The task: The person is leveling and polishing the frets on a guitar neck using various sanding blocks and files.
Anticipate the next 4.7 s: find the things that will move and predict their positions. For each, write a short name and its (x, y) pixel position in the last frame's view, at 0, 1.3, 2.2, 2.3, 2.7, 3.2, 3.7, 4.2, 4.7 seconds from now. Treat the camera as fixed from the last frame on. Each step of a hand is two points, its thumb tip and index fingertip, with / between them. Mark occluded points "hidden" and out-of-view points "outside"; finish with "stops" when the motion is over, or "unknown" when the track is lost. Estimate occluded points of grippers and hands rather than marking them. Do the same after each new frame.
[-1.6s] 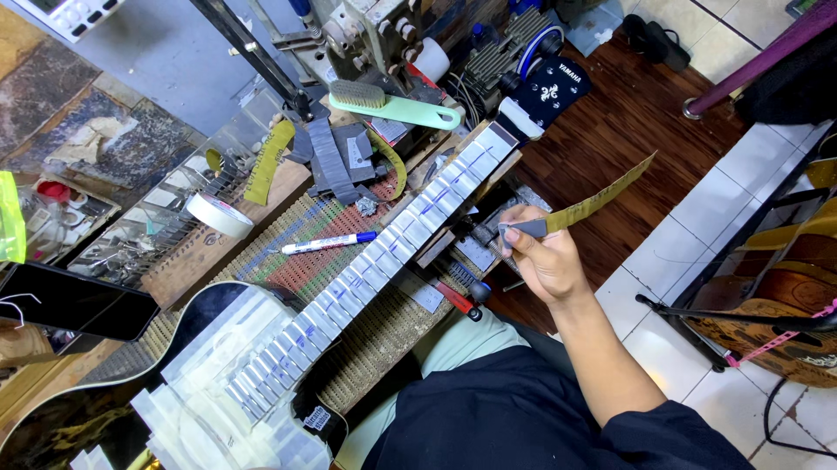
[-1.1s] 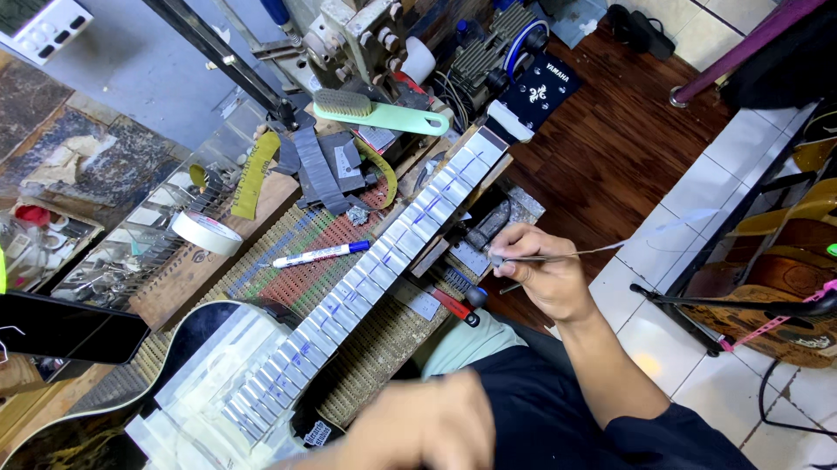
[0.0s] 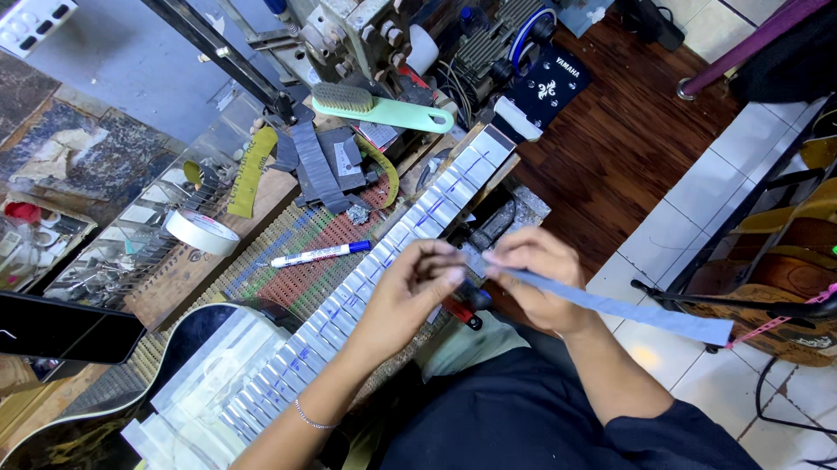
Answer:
yellow-backed gray sandpaper strip: (599, 304) (412, 195) (436, 187) (492, 174) (496, 158) (530, 199) (550, 184) (523, 180) (478, 171)
left hand: (461, 279)/(451, 254) (396, 245)/(395, 226) (402, 249)/(398, 233) (401, 247)/(399, 231) (398, 250)/(397, 235) stops
right hand: (484, 265)/(483, 262) (467, 176)/(459, 174) (464, 175)/(457, 175) (468, 183)/(471, 187) (470, 182)/(479, 190) (478, 198)/(479, 201) (467, 193)/(469, 196) (460, 186)/(465, 193) (447, 177)/(456, 180)

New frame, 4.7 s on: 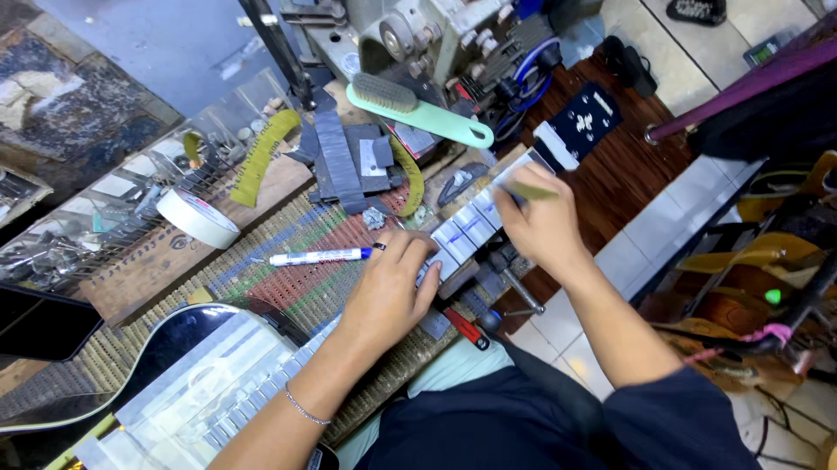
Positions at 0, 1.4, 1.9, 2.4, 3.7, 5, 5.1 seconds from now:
yellow-backed gray sandpaper strip: (530, 191) (558, 132) (601, 234) (570, 227) (620, 286) outside outside
left hand: (434, 266)/(435, 251) (432, 270)/(434, 255) (434, 268)/(436, 253) (436, 266)/(437, 251) (457, 276)/(454, 258) outside outside
right hand: (495, 192)/(503, 196) (492, 183)/(513, 206) (522, 212)/(524, 212) (510, 205)/(516, 209) (509, 290)/(510, 297) outside outside

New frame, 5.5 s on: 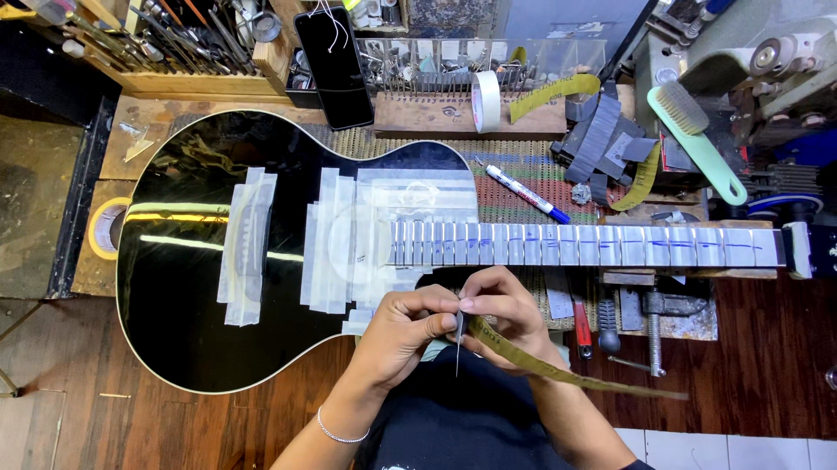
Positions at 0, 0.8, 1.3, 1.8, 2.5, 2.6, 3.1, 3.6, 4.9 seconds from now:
yellow-backed gray sandpaper strip: (543, 368) (522, 292) (560, 292) (626, 312) (677, 326) (729, 358) (768, 383) (826, 381) (771, 313)
left hand: (456, 320)/(462, 310) (469, 300)/(487, 295) (498, 298)/(496, 265) (519, 305)/(525, 288) (567, 322)/(572, 301) (584, 329)/(593, 298) (632, 338)/(642, 300) (712, 326)/(729, 283) (704, 380)/(681, 374)
right hand: (461, 337)/(465, 307) (514, 319)/(481, 295) (525, 285)/(526, 294) (527, 298)/(522, 305) (572, 312)/(570, 308) (589, 314)/(587, 311) (642, 332)/(646, 330) (712, 322)/(719, 319) (776, 251)/(780, 244)

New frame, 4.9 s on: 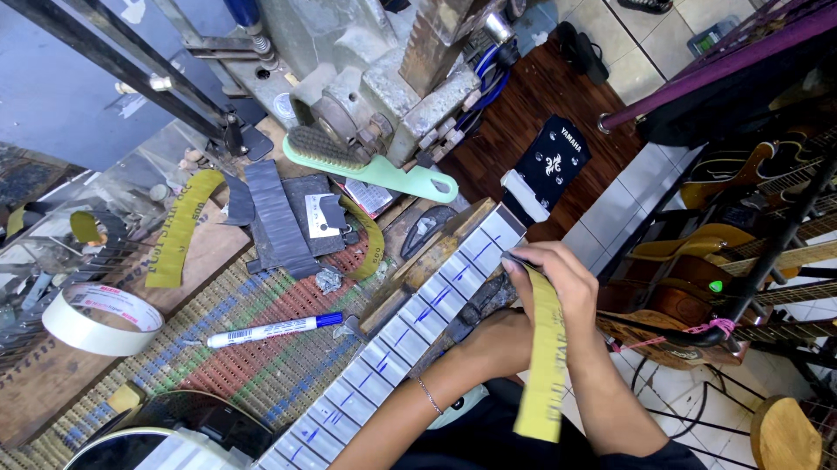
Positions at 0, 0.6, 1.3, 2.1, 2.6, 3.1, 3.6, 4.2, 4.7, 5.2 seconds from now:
yellow-backed gray sandpaper strip: (547, 346) (499, 324) (473, 300) (501, 338) (502, 325) (501, 319) (500, 317) (484, 302) (493, 309) (491, 316)
left hand: (544, 346)/(528, 349) (544, 335)/(531, 336) (550, 342)/(531, 343) (551, 345)/(535, 339) (551, 345)/(541, 338) (557, 345)/(546, 335) (557, 340)/(537, 342) (556, 342)/(537, 341) (553, 345)/(536, 342) (559, 343)/(545, 330)
right hand: (510, 262)/(508, 254) (501, 257)/(508, 253) (480, 248)/(490, 244) (498, 264)/(512, 262) (497, 265)/(515, 263) (502, 263)/(517, 265) (495, 262)/(514, 258) (487, 248)/(505, 252) (495, 256)/(513, 257) (495, 257)/(509, 255)

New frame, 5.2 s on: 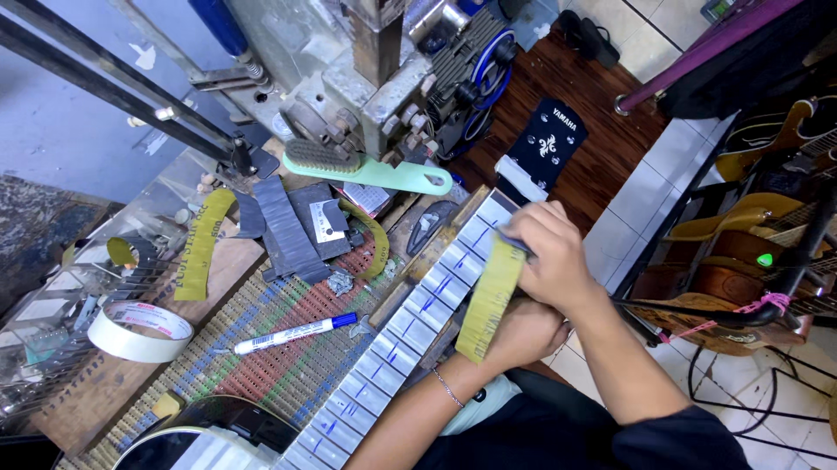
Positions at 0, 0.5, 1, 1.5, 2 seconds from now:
yellow-backed gray sandpaper strip: (490, 296) (489, 294) (543, 331) (533, 313) (458, 276)
left hand: (573, 323)/(559, 312) (568, 325)/(550, 325) (554, 313)/(553, 319) (558, 324)/(548, 327) (559, 322)/(545, 321)
right hand: (487, 238)/(503, 235) (485, 239)/(504, 235) (519, 257)/(516, 257) (508, 239)/(504, 241) (470, 220)/(480, 222)

